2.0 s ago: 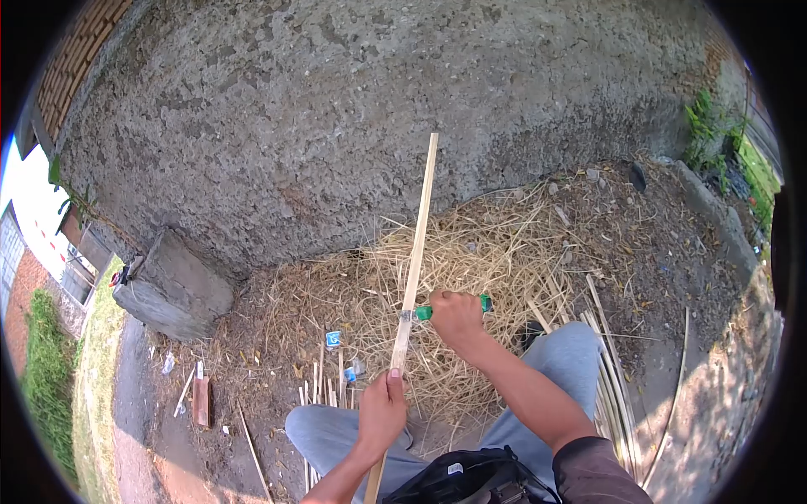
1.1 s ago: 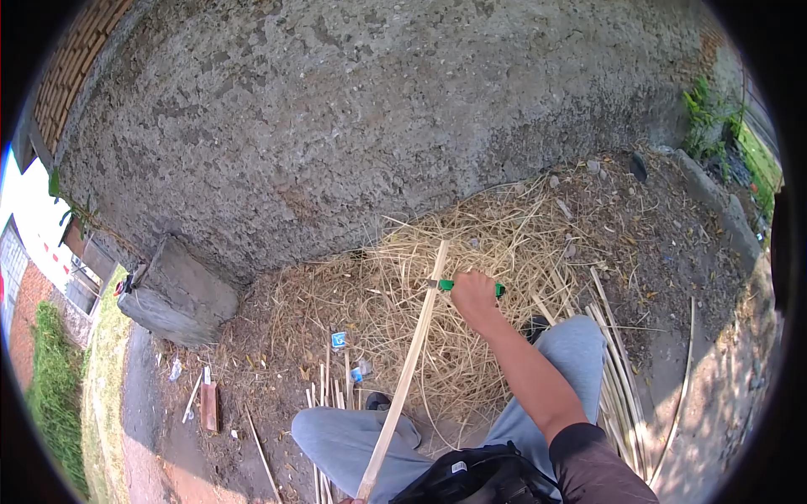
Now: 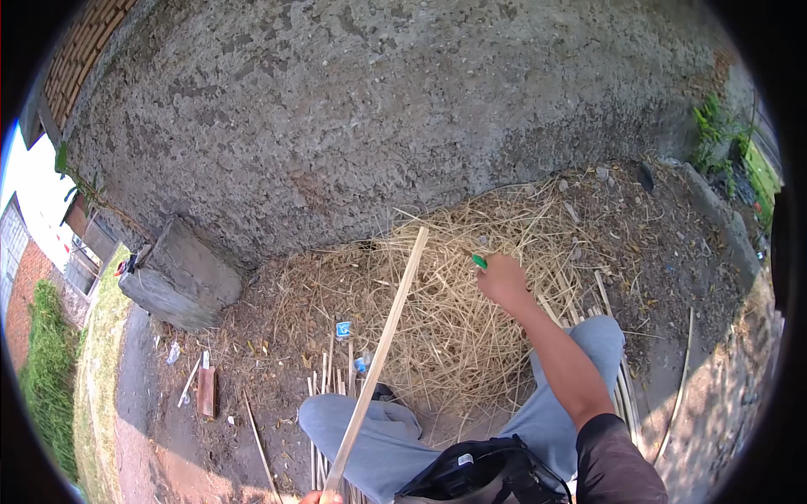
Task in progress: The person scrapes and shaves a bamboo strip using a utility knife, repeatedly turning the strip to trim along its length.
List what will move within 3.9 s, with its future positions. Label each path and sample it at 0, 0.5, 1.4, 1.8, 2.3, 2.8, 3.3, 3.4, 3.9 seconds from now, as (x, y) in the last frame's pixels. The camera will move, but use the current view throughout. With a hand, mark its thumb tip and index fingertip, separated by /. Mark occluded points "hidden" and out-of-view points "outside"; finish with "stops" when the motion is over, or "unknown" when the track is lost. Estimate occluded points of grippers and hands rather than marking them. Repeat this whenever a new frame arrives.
long pale bamboo strip: (367, 393) (408, 336) (433, 341) (433, 369) (411, 394) (390, 415) (413, 339) (412, 337) (429, 337)
green utility knife: (494, 270) (464, 343) (464, 324) (480, 301) (497, 294) (512, 287) (446, 366) (447, 364) (457, 343)
left hand: (335, 500)/(330, 499) (398, 424)/(400, 436) (433, 378)/(423, 387) (423, 427)/(411, 434) unknown
right hand: (486, 278)/(489, 275) (454, 347)/(451, 341) (462, 319)/(464, 321) (472, 302)/(473, 305) unknown

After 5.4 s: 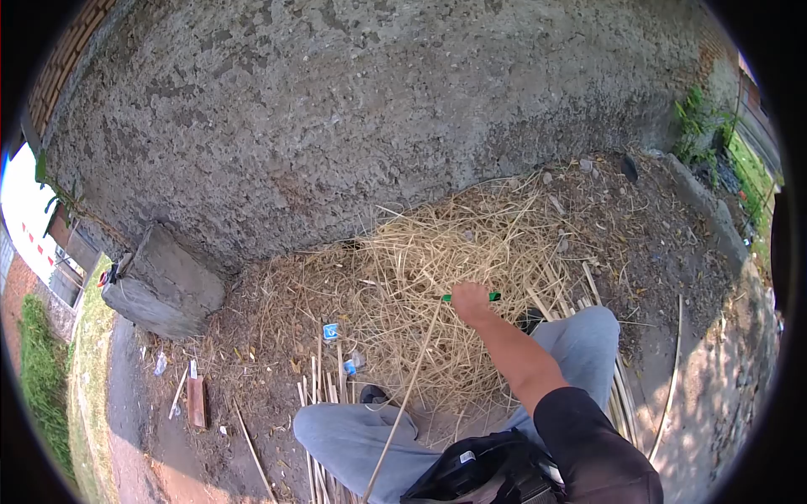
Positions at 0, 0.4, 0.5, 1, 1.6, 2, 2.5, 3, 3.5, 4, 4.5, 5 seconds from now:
long pale bamboo strip: hidden (351, 420) (357, 398) (402, 311) (425, 267) (412, 269) (405, 273) (402, 279) (395, 285) (400, 289) (408, 291) (405, 293)
green utility knife: hidden (502, 276) (502, 259) (513, 251) (546, 234) (536, 239) stops

